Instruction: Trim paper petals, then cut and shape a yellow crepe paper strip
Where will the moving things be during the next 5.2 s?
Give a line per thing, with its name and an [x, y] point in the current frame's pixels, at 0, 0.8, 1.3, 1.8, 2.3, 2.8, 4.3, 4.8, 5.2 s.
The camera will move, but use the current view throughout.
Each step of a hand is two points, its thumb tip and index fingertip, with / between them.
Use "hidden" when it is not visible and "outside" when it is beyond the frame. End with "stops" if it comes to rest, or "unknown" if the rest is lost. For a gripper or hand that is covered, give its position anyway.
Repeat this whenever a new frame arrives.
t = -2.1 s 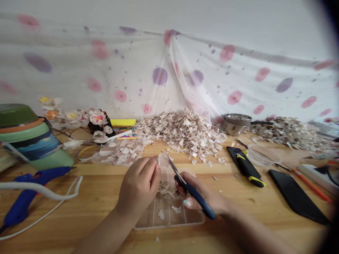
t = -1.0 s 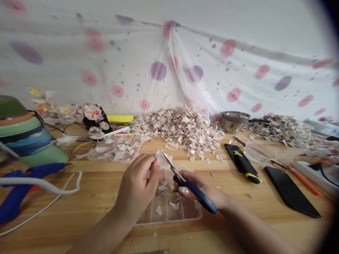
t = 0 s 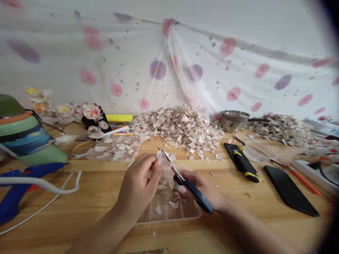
blue-handled scissors: [185, 181] [186, 181] [189, 179] [192, 178] [195, 178] [198, 179] [193, 178] [203, 161] [188, 184]
white paper petal: [160, 155] [159, 153] [159, 154] [160, 155] [160, 157] [162, 160] [181, 191] [166, 164] [152, 153]
left hand: [159, 162]/[161, 168] [160, 161]/[160, 169] [160, 160]/[159, 171] [160, 161]/[159, 173] [161, 161]/[161, 172] [163, 165]/[163, 175] [183, 190]/[177, 199] [169, 165]/[170, 171] [154, 154]/[155, 161]
right hand: [178, 191]/[180, 189] [176, 191]/[181, 190] [182, 191]/[187, 189] [187, 190]/[192, 191] [191, 190]/[200, 193] [197, 190]/[204, 192] [184, 192]/[189, 187] [194, 168]/[194, 169] [182, 191]/[184, 195]

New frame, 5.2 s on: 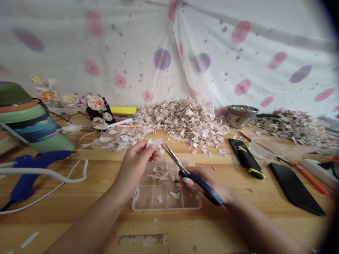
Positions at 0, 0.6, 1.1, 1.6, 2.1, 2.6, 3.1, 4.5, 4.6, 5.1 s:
blue-handled scissors: [190, 176] [188, 173] [188, 172] [191, 171] [194, 171] [198, 167] [188, 175] [193, 165] [193, 164] [184, 180]
white paper petal: [154, 144] [163, 152] [164, 154] [165, 154] [164, 155] [166, 160] [177, 185] [178, 163] [170, 154] [163, 152]
left hand: [157, 145]/[157, 152] [166, 153]/[165, 161] [167, 155]/[165, 164] [165, 157]/[163, 166] [165, 158]/[162, 168] [166, 162]/[162, 172] [176, 185]/[180, 192] [175, 162]/[174, 161] [168, 159]/[167, 156] [157, 157]/[161, 153]

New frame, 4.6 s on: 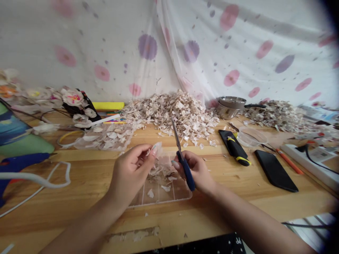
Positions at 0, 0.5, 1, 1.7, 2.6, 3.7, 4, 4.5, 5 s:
blue-handled scissors: [181, 157] [173, 173] [174, 170] [175, 170] [174, 168] [177, 167] [179, 168] [180, 169] [181, 170]
white paper petal: [157, 149] [149, 147] [152, 149] [148, 145] [143, 144] [138, 147] [136, 149] [141, 151] [141, 153]
left hand: [155, 153]/[155, 151] [143, 153]/[147, 148] [148, 154]/[150, 150] [148, 149]/[148, 146] [147, 146]/[148, 147] [140, 148]/[139, 150] [141, 150]/[138, 154] [145, 153]/[143, 157] [146, 155]/[144, 159]
right hand: [172, 165]/[176, 166] [162, 182]/[168, 176] [165, 178]/[169, 176] [167, 181]/[173, 180] [166, 183]/[177, 180] [171, 184]/[181, 181] [176, 187]/[185, 181] [176, 189]/[185, 182] [177, 190]/[185, 183]

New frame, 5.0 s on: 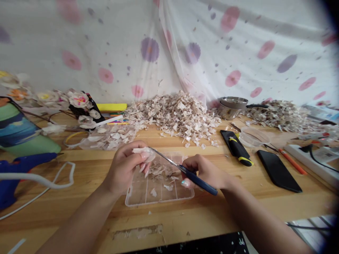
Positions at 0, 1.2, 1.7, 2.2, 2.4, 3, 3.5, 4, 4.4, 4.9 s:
blue-handled scissors: [183, 169] [186, 168] [187, 163] [184, 160] [181, 168] [187, 164] [180, 171] stops
white paper petal: [145, 152] [146, 153] [149, 144] [172, 175] [170, 176] [153, 143] [146, 140] [155, 146] [159, 150] [159, 152]
left hand: [149, 154]/[148, 158] [151, 155]/[144, 164] [149, 146]/[153, 150] [172, 175]/[172, 183] [173, 178]/[176, 181] [154, 147]/[154, 149] [147, 145]/[147, 144] [155, 149]/[155, 151] [159, 154]/[161, 155] [159, 154]/[160, 160]
right hand: [180, 188]/[187, 182] [183, 180]/[193, 180] [181, 175]/[192, 174] [175, 174]/[180, 171] [174, 182]/[181, 178] [185, 175]/[179, 170] [173, 184]/[177, 180] [173, 179]/[175, 178] stops

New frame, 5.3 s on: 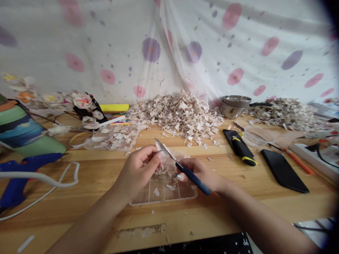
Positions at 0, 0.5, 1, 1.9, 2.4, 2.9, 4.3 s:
blue-handled scissors: [182, 167] [183, 166] [192, 154] [191, 152] [186, 158] [189, 156] [187, 158]
white paper petal: [162, 152] [161, 152] [175, 161] [177, 163] [176, 163] [178, 164] [172, 160]
left hand: [162, 154]/[162, 161] [161, 154]/[160, 165] [172, 161]/[171, 171] [170, 161]/[171, 160] [170, 163]/[172, 164] [178, 168]/[176, 173] [175, 160]/[171, 158]
right hand: [176, 179]/[182, 177] [177, 177]/[183, 176] [180, 164]/[184, 164] [182, 160]/[185, 161] [179, 165]/[183, 164] [182, 164]/[184, 163] [176, 168]/[179, 164]

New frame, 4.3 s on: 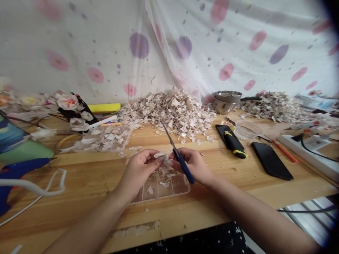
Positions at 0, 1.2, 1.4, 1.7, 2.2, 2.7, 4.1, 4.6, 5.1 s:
blue-handled scissors: [178, 155] [181, 151] [180, 153] [180, 152] [180, 153] [180, 152] [182, 152] [186, 151] [185, 153]
white paper petal: [163, 157] [168, 164] [168, 166] [166, 183] [164, 185] [165, 180] [167, 163] [166, 156] [163, 156]
left hand: [166, 158]/[162, 156] [166, 163]/[170, 161] [167, 165]/[171, 164] [170, 182]/[176, 179] [165, 193]/[172, 188] [170, 185]/[172, 181] [168, 165]/[170, 159] [160, 155]/[160, 153] [159, 153]/[155, 147]
right hand: [167, 165]/[171, 162] [174, 161]/[175, 160] [174, 162]/[174, 160] [173, 159]/[174, 158] [173, 158]/[176, 159] [173, 159]/[176, 159] [176, 160]/[177, 158] [175, 160]/[178, 158] [175, 167]/[176, 163]

